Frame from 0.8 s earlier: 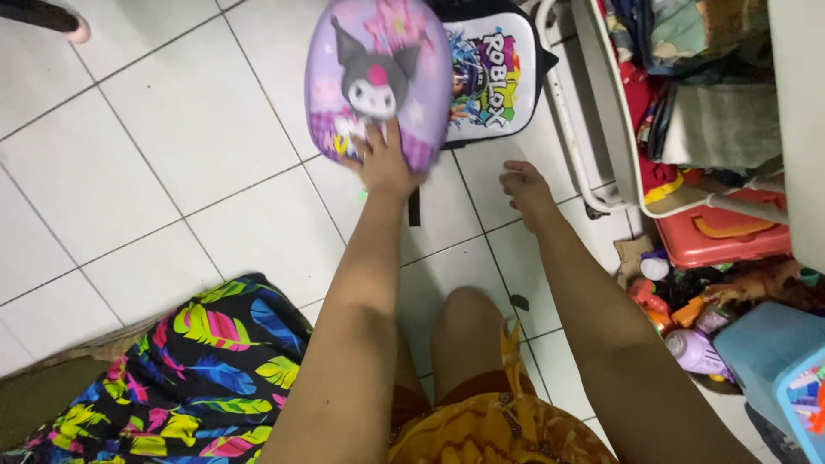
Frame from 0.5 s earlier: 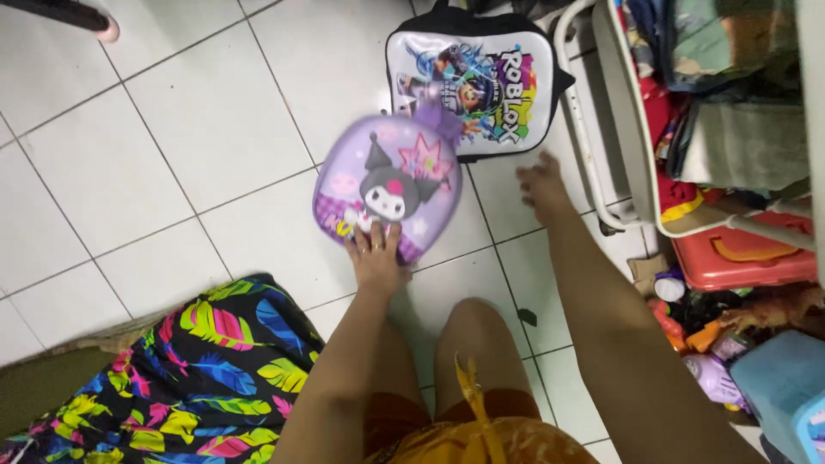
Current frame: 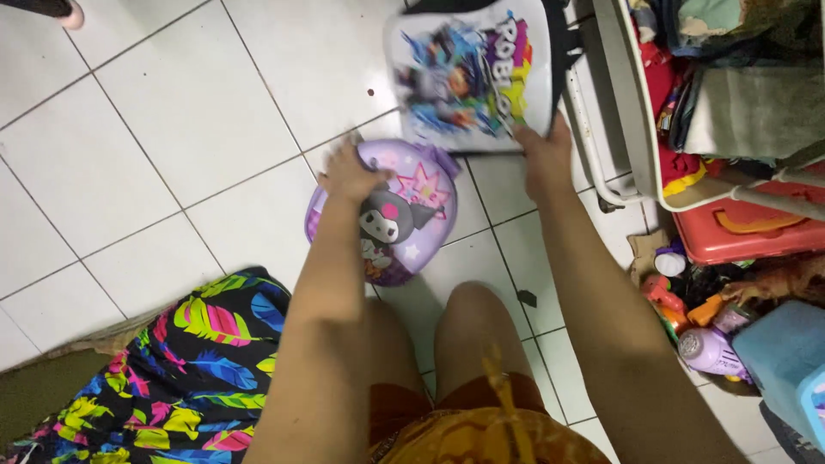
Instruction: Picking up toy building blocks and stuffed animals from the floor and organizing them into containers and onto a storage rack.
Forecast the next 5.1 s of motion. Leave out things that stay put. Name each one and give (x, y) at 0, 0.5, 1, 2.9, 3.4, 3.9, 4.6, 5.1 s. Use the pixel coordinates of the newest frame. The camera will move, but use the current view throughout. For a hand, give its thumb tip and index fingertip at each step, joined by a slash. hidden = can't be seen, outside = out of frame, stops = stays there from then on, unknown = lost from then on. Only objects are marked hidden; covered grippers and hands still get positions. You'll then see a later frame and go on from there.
purple Kuromi backpack: (387, 210) (373, 309) (167, 386) hidden hidden hidden hidden hidden
black and white Roblox backpack: (474, 75) (612, 262) hidden hidden hidden hidden hidden hidden
small green toy block: (364, 172) (364, 172) (364, 172) hidden hidden hidden (354, 316) (373, 253)
left hand: (391, 178)/(355, 134) (356, 349)/(330, 326) (171, 453)/(142, 450) unknown
right hand: (517, 129)/(528, 107) (605, 245)/(621, 230) outside unknown

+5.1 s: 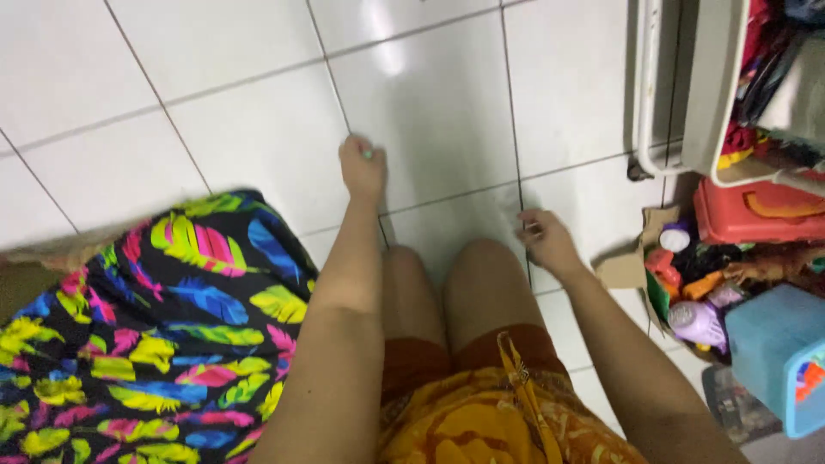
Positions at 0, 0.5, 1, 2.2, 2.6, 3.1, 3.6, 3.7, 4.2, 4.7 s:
small green toy block: (369, 153) hidden hidden hidden hidden outside outside outside outside hidden
left hand: (377, 152)/(364, 148) (405, 10)/outside (394, 107)/(394, 98) (398, 126)/(395, 124) (485, 289)/(497, 280) outside outside outside outside outside
right hand: (521, 232)/(521, 219) (488, 238)/(489, 220) (486, 81)/(495, 44) (489, 128)/(491, 122) (593, 356)/(582, 345) (713, 451)/(694, 448) outside outside outside (777, 449)/(770, 434)

